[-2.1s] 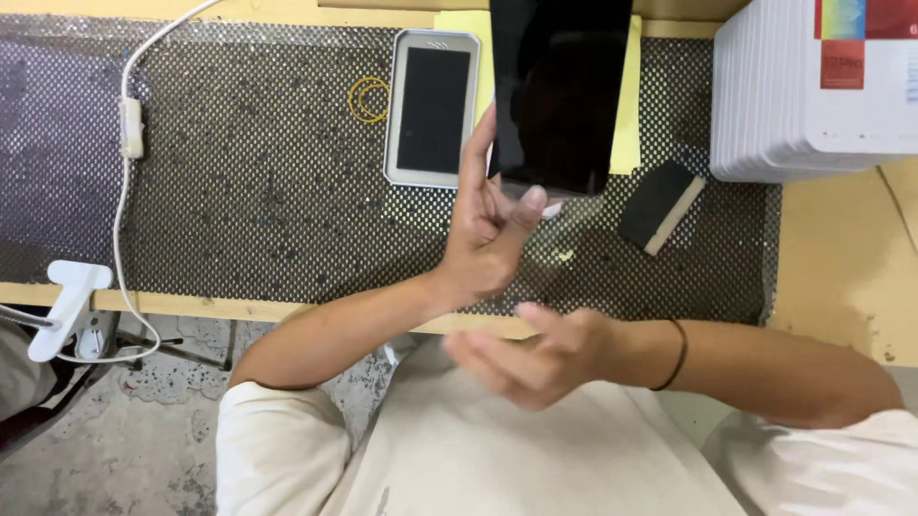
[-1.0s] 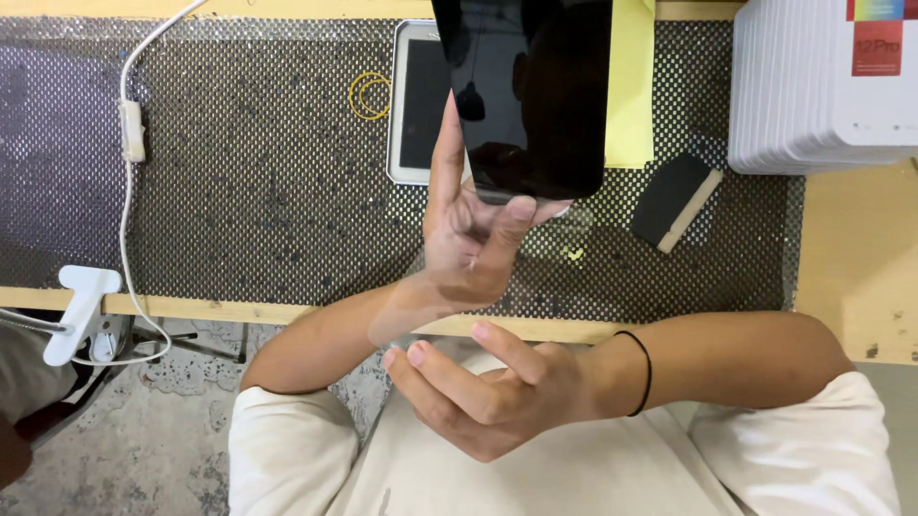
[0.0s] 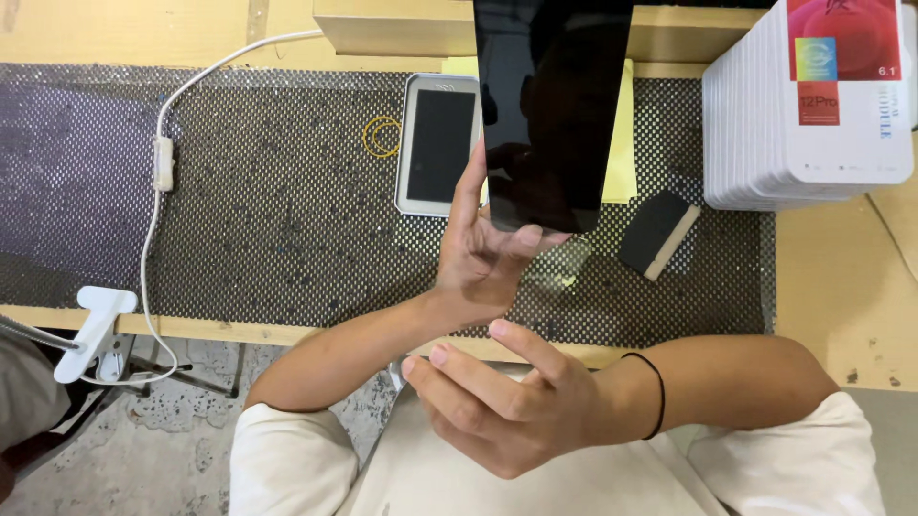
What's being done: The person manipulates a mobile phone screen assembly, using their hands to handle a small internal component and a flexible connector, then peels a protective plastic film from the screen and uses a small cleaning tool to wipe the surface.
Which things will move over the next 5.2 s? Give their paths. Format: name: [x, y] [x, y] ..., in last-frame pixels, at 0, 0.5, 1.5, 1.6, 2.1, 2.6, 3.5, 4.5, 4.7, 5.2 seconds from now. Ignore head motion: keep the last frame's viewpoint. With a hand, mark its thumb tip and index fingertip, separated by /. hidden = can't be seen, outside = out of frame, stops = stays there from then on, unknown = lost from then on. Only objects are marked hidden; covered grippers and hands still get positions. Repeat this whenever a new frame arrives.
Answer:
black phone screen assembly: [549, 100] [550, 93] [604, 128] [606, 130] [596, 128] [608, 198] [565, 215] stops
clear protective film: [462, 297] [461, 294] [606, 124] [607, 126] hidden hidden hidden hidden hidden hidden
black squeegee with felt edge: [658, 235] [658, 235] [658, 235] [658, 235] [658, 235] [658, 235] [658, 235] [662, 275] [600, 265] [583, 279]
white box tray with printed insert: [523, 147] [523, 147] [523, 147] [523, 147] [523, 147] [536, 168] [480, 180] [468, 200] stops
left hand: [534, 237]/[481, 142] [533, 226]/[484, 132] [569, 235]/[546, 149] [569, 234]/[548, 150] [569, 228]/[549, 147] [548, 267]/[529, 225] [526, 234]/[495, 219] [571, 148]/[566, 140] [577, 143]/[572, 132] [585, 136]/[583, 118]
right hand: [429, 398]/[425, 377] [427, 390]/[423, 373] [677, 37]/[725, 26] [667, 29]/[723, 36] [665, 83]/[656, 68] [649, 174]/[658, 121] [635, 211]/[640, 171] [700, 270]/[681, 262] [647, 266]/[626, 257] [607, 294]/[590, 294]

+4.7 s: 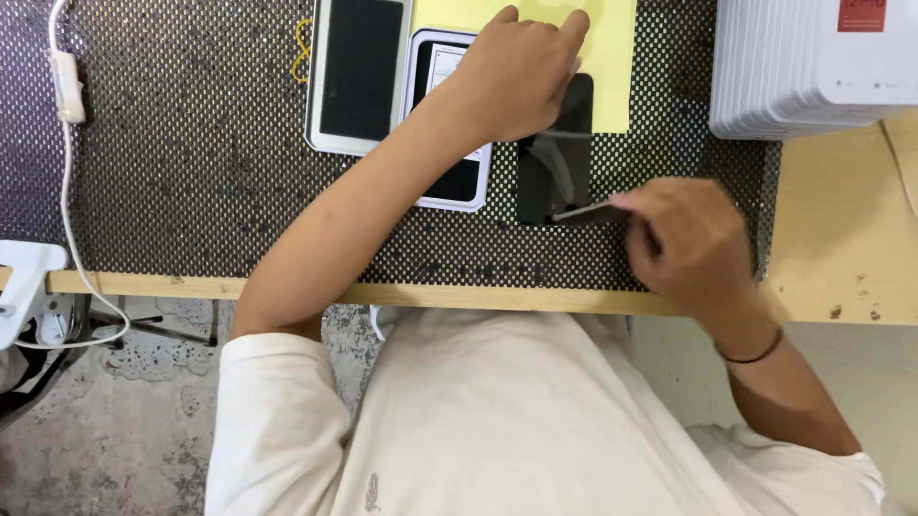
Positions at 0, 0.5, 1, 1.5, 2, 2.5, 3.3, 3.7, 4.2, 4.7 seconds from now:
black squeegee with felt edge: [595, 212] [573, 230] [555, 224] [540, 235] [531, 157] [534, 90] [540, 178] [533, 198] [543, 197] [564, 202]
left hand: [570, 64]/[564, 50] [580, 54]/[578, 30] [580, 55]/[579, 28] [574, 55]/[571, 40] [534, 49]/[529, 35] [527, 50]/[520, 40] [536, 103]/[529, 74] stops
right hand: [643, 211]/[621, 200] [599, 242]/[579, 242] [579, 232]/[564, 230] [573, 235]/[561, 236] [566, 158]/[555, 154] [577, 95]/[558, 92] [533, 184]/[553, 150] [525, 202]/[527, 170] [538, 197]/[533, 169] [557, 206]/[549, 183]

